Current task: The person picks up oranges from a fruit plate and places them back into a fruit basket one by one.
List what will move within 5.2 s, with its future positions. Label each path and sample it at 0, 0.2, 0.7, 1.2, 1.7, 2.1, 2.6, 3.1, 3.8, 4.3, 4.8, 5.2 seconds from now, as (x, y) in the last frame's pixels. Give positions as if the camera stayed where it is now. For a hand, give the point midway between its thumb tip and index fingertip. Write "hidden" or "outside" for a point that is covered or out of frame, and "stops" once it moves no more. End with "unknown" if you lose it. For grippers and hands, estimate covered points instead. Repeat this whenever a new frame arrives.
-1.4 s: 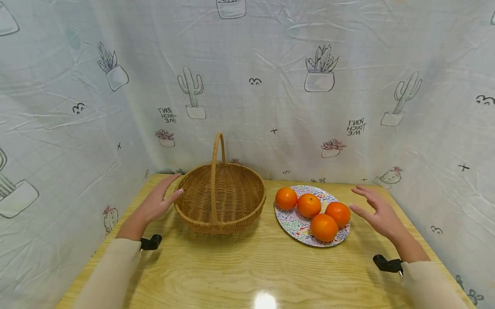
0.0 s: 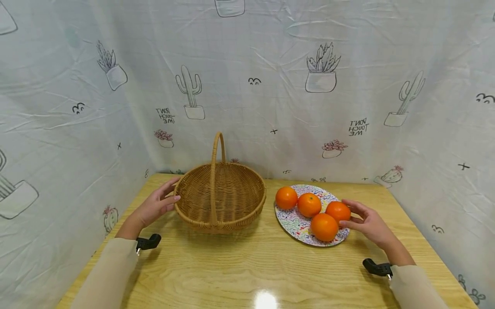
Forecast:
orange: (338, 214) (338, 214) (338, 214) (338, 214) (342, 209) (340, 204) (326, 199) (309, 194) (286, 181) (269, 177) (254, 173) (245, 168)
right hand: (342, 213) (340, 213) (339, 214) (340, 214) (344, 209) (343, 202) (328, 198) (311, 192) (288, 179) (269, 174) (253, 170) (243, 167)

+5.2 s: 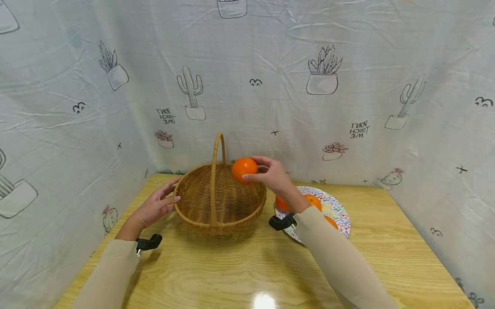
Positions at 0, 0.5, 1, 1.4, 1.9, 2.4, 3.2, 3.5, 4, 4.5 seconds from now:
orange: (245, 170) (231, 174) (227, 176) (225, 177) (228, 190) (215, 218) stops
right hand: (243, 168) (229, 166) (217, 169) (217, 174) (224, 183) (223, 180) (232, 171) (250, 173) (285, 182) (313, 199)

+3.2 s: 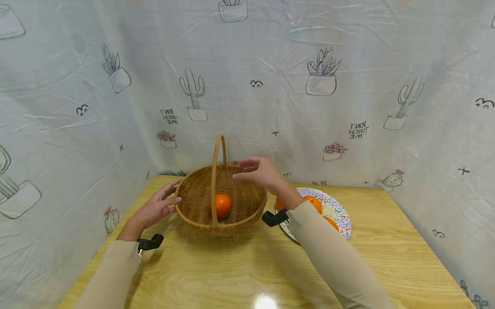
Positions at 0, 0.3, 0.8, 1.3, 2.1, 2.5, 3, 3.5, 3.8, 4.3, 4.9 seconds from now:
orange: (331, 225) (331, 225) (331, 225) (331, 225) (331, 225) (322, 233) (322, 229) (322, 229) (322, 230) (321, 230) (317, 229)
right hand: (233, 171) (251, 173) (285, 182) (313, 199) (322, 221) (321, 225) (319, 227) (318, 227) (318, 227) stops

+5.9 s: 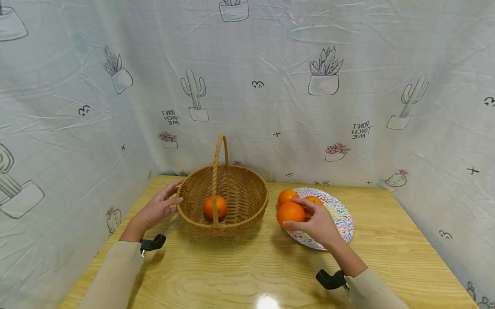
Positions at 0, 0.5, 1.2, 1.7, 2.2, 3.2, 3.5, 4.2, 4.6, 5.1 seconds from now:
orange: (291, 216) (276, 203) (258, 186) (241, 177) (235, 174) (236, 184) (235, 203) stops
right hand: (286, 212) (271, 199) (250, 181) (233, 171) (227, 170) (228, 180) (230, 182) (233, 182) (240, 177) (260, 175)

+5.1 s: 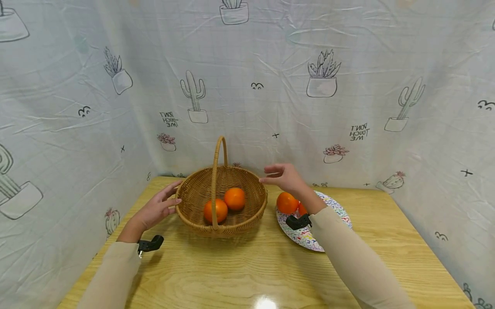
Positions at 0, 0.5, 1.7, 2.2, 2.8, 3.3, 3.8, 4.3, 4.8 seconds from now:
right hand: (259, 176) (284, 184) (306, 203) (305, 205) (305, 206) (305, 205) (305, 206) (304, 207) (294, 198)

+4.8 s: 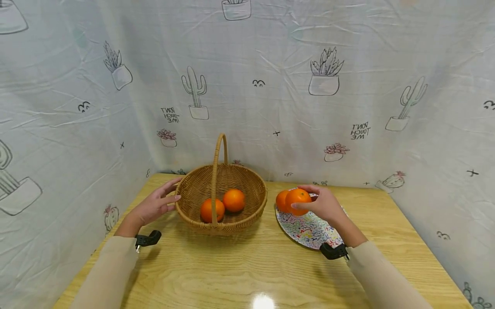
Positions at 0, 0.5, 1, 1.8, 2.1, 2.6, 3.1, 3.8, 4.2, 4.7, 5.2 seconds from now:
orange: (299, 202) (277, 185) (256, 177) (236, 176) (233, 178) (233, 179) (217, 193) stops
right hand: (293, 197) (271, 180) (250, 172) (229, 174) (227, 176) (227, 172) (228, 173) (235, 172) (247, 173) (270, 175) (281, 188)

